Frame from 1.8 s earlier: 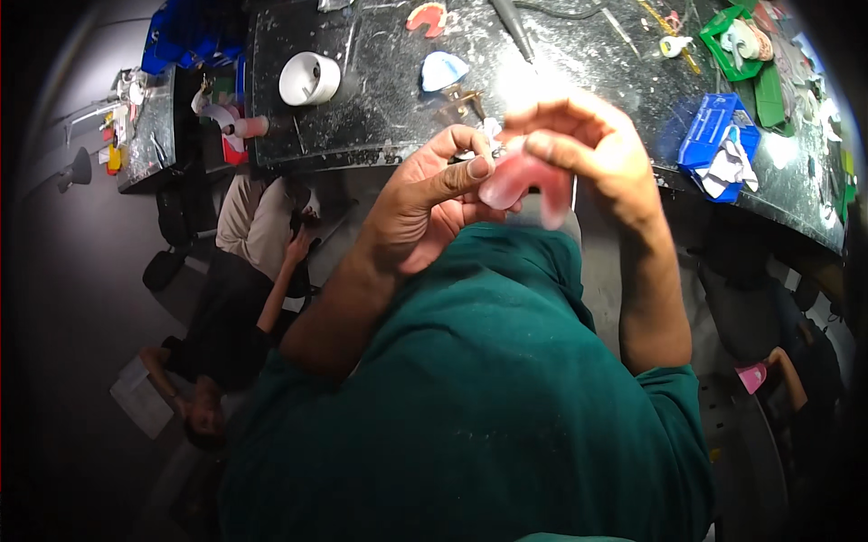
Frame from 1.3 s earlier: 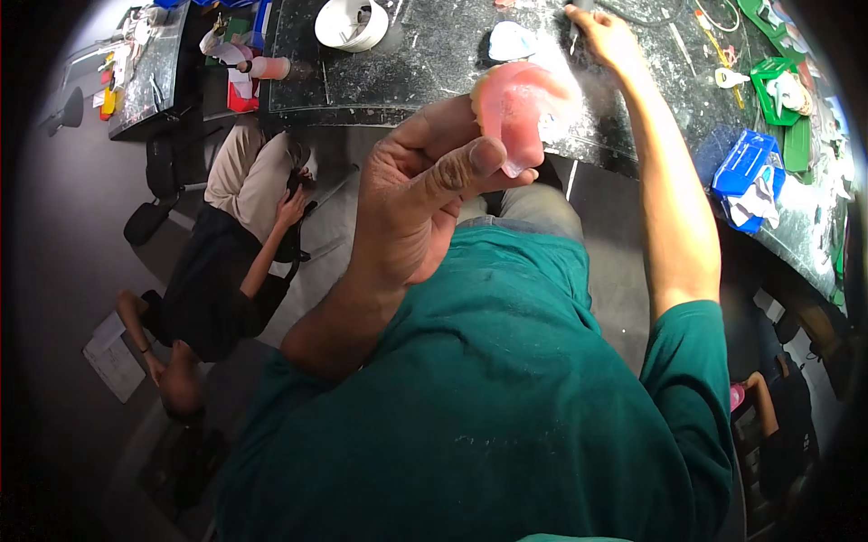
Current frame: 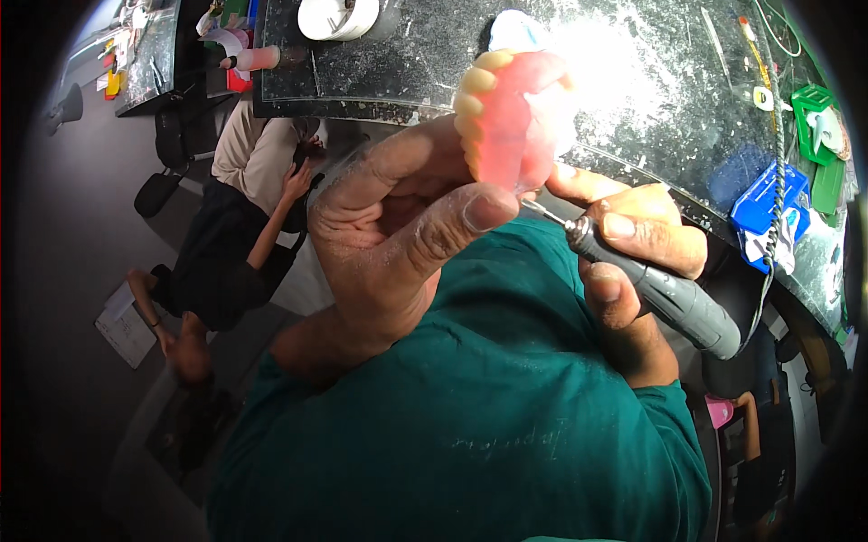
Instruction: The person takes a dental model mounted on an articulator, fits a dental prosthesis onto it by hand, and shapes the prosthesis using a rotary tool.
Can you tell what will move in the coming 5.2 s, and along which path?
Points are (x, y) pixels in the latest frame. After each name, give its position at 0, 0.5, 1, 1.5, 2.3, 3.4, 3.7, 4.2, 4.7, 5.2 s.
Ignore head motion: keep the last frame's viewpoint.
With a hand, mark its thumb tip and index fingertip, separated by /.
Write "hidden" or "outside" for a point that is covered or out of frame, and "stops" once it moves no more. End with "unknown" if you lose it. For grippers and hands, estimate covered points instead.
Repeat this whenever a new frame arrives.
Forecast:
pink denture: (513, 119) (519, 127) (524, 127) (514, 119) (502, 112) (508, 119) (508, 120) (514, 128) (512, 138) (501, 130)
gray rotary handpiece: (656, 287) (652, 283) (654, 282) (647, 277) (652, 275) (671, 286) (671, 287) (675, 295) (679, 300) (687, 297)
left hand: (498, 212)/(489, 107) (496, 206)/(486, 114) (493, 203)/(487, 108) (486, 197)/(478, 97) (464, 186)/(462, 93) (470, 190)/(453, 81) (476, 197)/(457, 83) (485, 203)/(472, 90) (491, 203)/(478, 101) (491, 190)/(495, 100)
right hand: (582, 277)/(616, 217) (571, 276)/(603, 217) (571, 274)/(605, 213) (565, 263)/(597, 207) (583, 274)/(609, 208) (597, 271)/(621, 212) (597, 263)/(622, 209) (601, 266)/(631, 218) (612, 270)/(637, 222) (617, 267)/(643, 215)

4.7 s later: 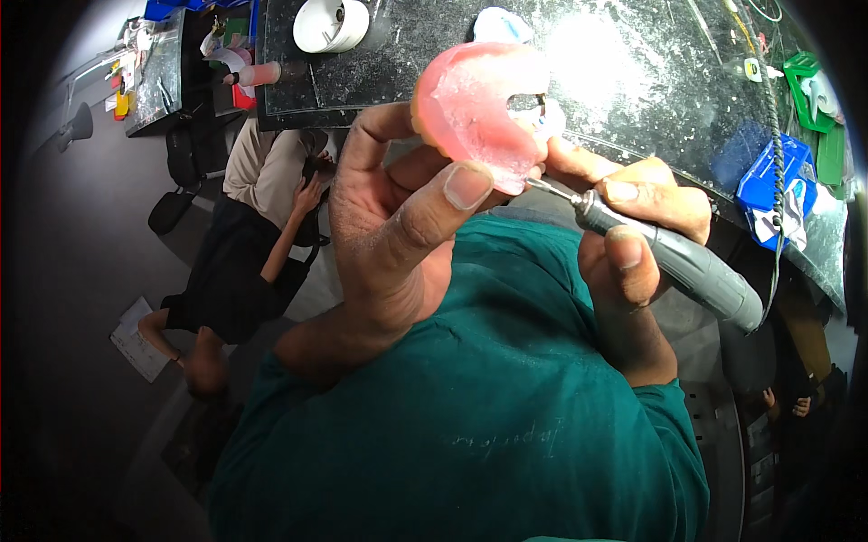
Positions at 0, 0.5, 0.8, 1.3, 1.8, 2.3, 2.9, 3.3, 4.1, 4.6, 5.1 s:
pink denture: (477, 111) (468, 107) (466, 105) (468, 107) (513, 129) (514, 130) (509, 131) (505, 137) (500, 140) (496, 141) (495, 132)
gray rotary handpiece: (673, 256) (681, 253) (680, 253) (676, 252) (671, 263) (665, 268) (668, 276) (658, 282) (661, 289) (657, 285) (668, 294)
left hand: (460, 173)/(445, 84) (458, 160)/(464, 82) (452, 160)/(471, 85) (474, 184)/(448, 76) (482, 188)/(485, 105) (487, 214)/(485, 108) (481, 194)/(478, 108) (480, 200)/(472, 108) (477, 203)/(467, 123) (467, 193)/(466, 116) (450, 188)/(457, 107)
right hand: (600, 237)/(620, 184) (605, 233)/(626, 177) (612, 228)/(638, 177) (605, 224)/(632, 171) (594, 273)/(610, 181) (584, 254)/(607, 173) (579, 276)/(600, 188) (574, 275)/(597, 190) (569, 273)/(596, 192) (573, 278)/(594, 197) (601, 290)/(606, 220)

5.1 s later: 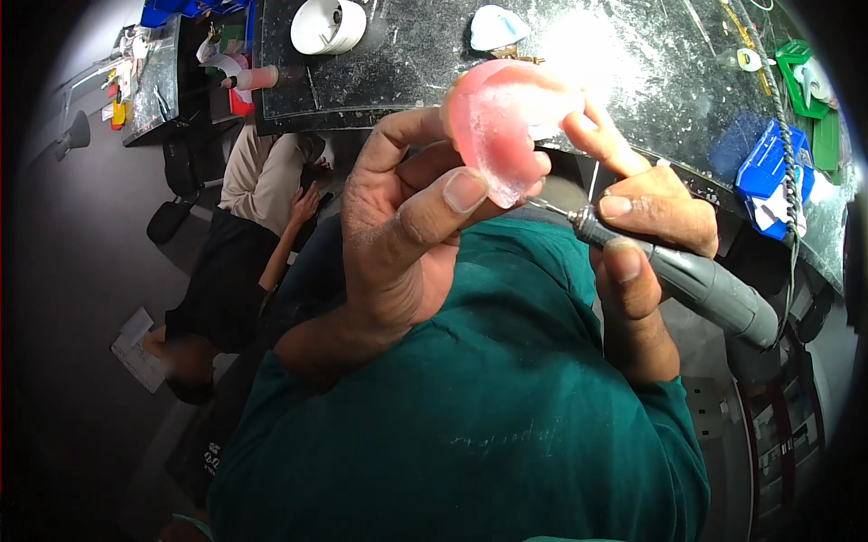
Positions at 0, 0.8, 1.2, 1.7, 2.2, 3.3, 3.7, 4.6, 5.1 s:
pink denture: (502, 122) (501, 116) (504, 118) (501, 120) (490, 123) (506, 132) (500, 127) (522, 132) (507, 118)
gray rotary handpiece: (681, 274) (681, 276) (675, 278) (672, 275) (689, 273) (690, 279) (696, 280) (695, 242) (666, 292)
left hand: (460, 176)/(463, 99) (455, 188)/(457, 88) (451, 203)/(458, 85) (453, 208)/(455, 87) (457, 201)/(437, 90) (483, 211)/(462, 101) (479, 198)/(465, 95) (453, 141)/(495, 107) (416, 123)/(497, 108)
right hand: (615, 273)/(616, 204) (602, 270)/(607, 206) (591, 271)/(602, 204) (591, 281)/(601, 206) (629, 276)/(625, 197) (618, 269)/(622, 202) (624, 272)/(629, 200) (610, 240)/(627, 150) (593, 310)/(617, 221)

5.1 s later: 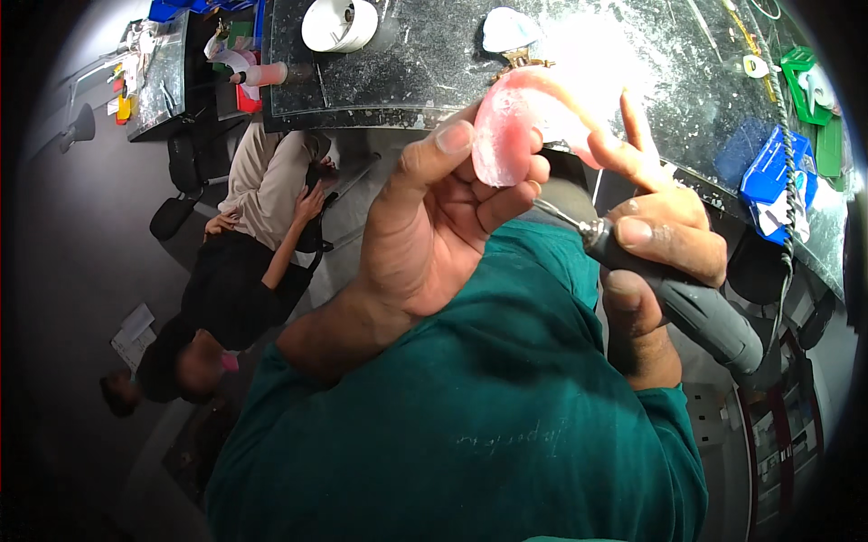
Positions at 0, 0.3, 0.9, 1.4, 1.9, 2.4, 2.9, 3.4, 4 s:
pink denture: (523, 117) (530, 116) (530, 111) (502, 124) (508, 152) (520, 199) (523, 216) (520, 213) (515, 206)
gray rotary handpiece: (681, 291) (707, 313) (723, 311) (707, 321) (663, 317) (663, 328) (669, 332) (666, 327) (672, 325)
left hand: (434, 119)/(513, 107) (434, 118)/(512, 121) (439, 116)/(505, 109) (462, 162)/(514, 98) (477, 224)/(513, 132) (519, 229)/(483, 173) (522, 232)/(487, 198) (521, 228)/(489, 196) (512, 236)/(486, 189)
right hand: (609, 309)/(633, 221) (647, 329)/(658, 248) (657, 321)/(663, 243) (642, 340)/(660, 247) (553, 299)/(599, 246) (560, 302)/(604, 252) (569, 321)/(593, 261) (566, 318)/(588, 258) (579, 333)/(597, 259)

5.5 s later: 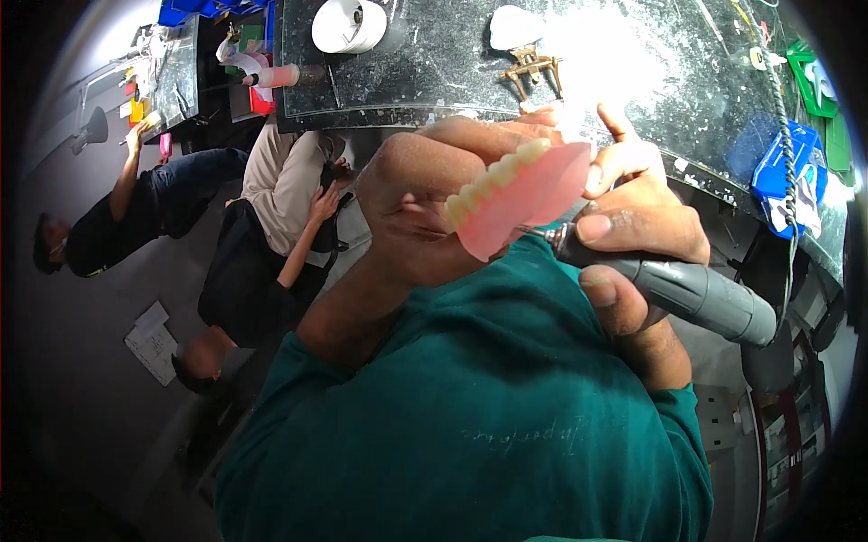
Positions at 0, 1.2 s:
pink denture: (521, 195) (542, 84)
gray rotary handpiece: (670, 285) (690, 73)
left hand: (521, 222)/(495, 178) (524, 119)/(525, 105)
right hand: (570, 310)/(584, 236) (567, 101)/(595, 43)

